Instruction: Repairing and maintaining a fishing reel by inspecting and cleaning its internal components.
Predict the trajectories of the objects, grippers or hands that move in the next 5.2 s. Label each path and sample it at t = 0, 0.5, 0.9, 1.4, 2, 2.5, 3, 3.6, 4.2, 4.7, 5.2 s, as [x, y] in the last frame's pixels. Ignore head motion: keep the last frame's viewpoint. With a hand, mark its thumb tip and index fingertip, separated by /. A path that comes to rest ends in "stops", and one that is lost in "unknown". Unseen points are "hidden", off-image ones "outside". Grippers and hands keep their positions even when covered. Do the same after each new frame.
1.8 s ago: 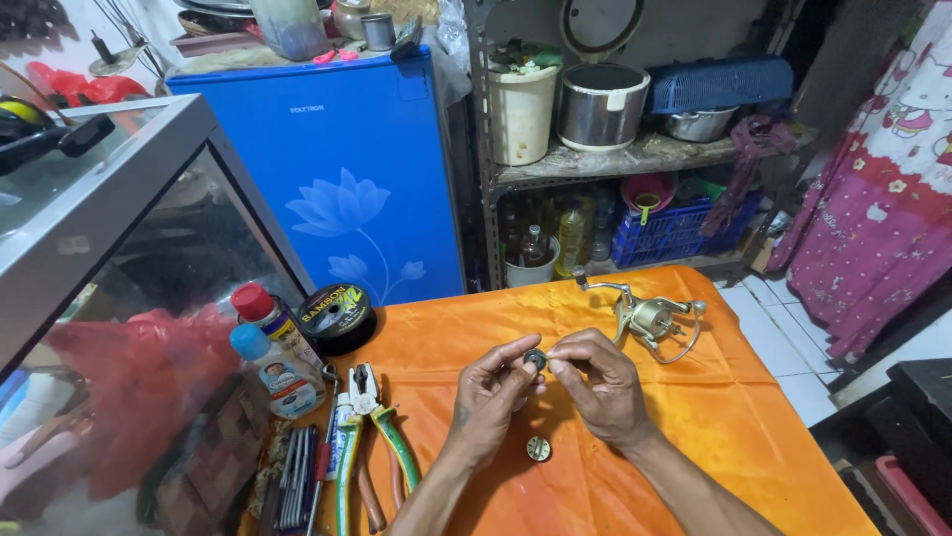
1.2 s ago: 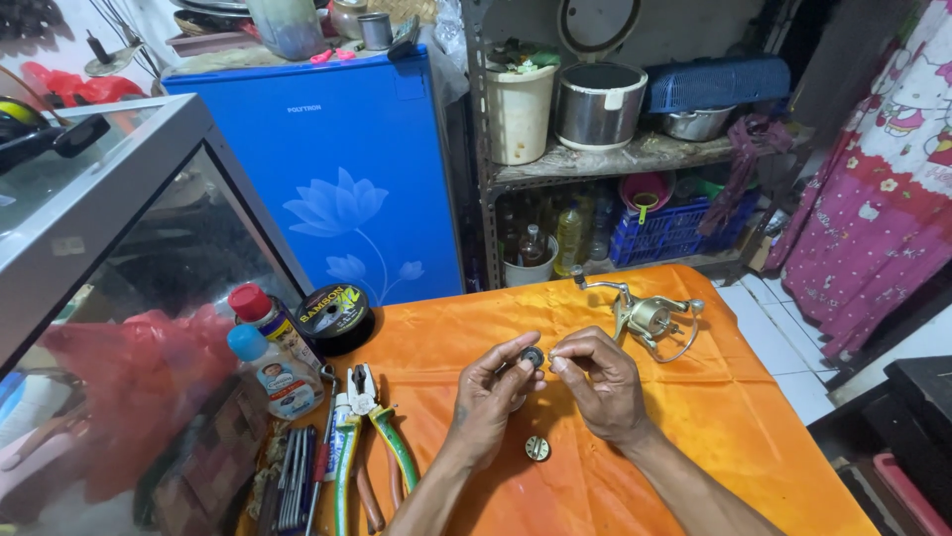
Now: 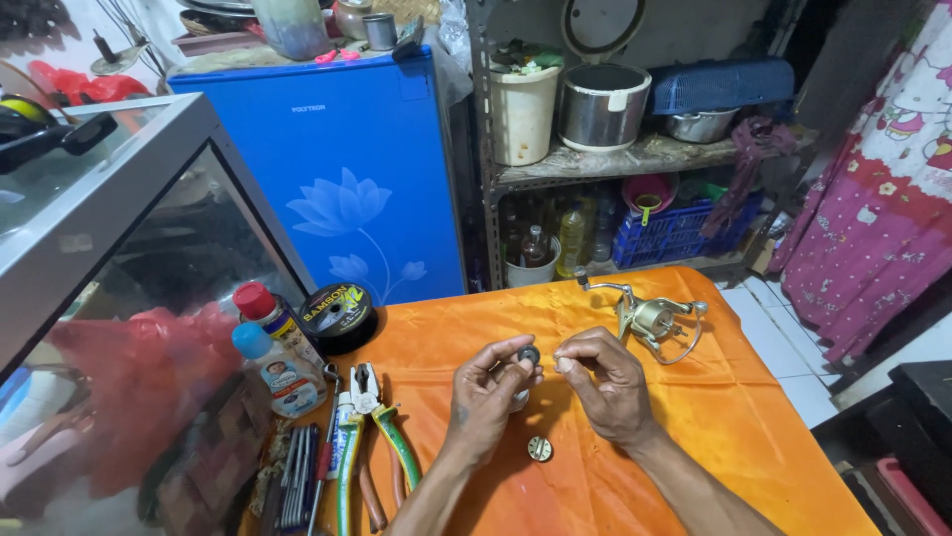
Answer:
small black round reel part: [528, 356] [533, 360] [534, 362] [528, 358] [546, 372] [539, 366] [536, 353] stops
left hand: [529, 362]/[531, 339] [537, 370]/[535, 348] [540, 373]/[534, 352] [531, 365]/[527, 342] [550, 383]/[551, 341] [542, 377]/[542, 339] [540, 370]/[535, 331] [539, 371]/[533, 335] stops

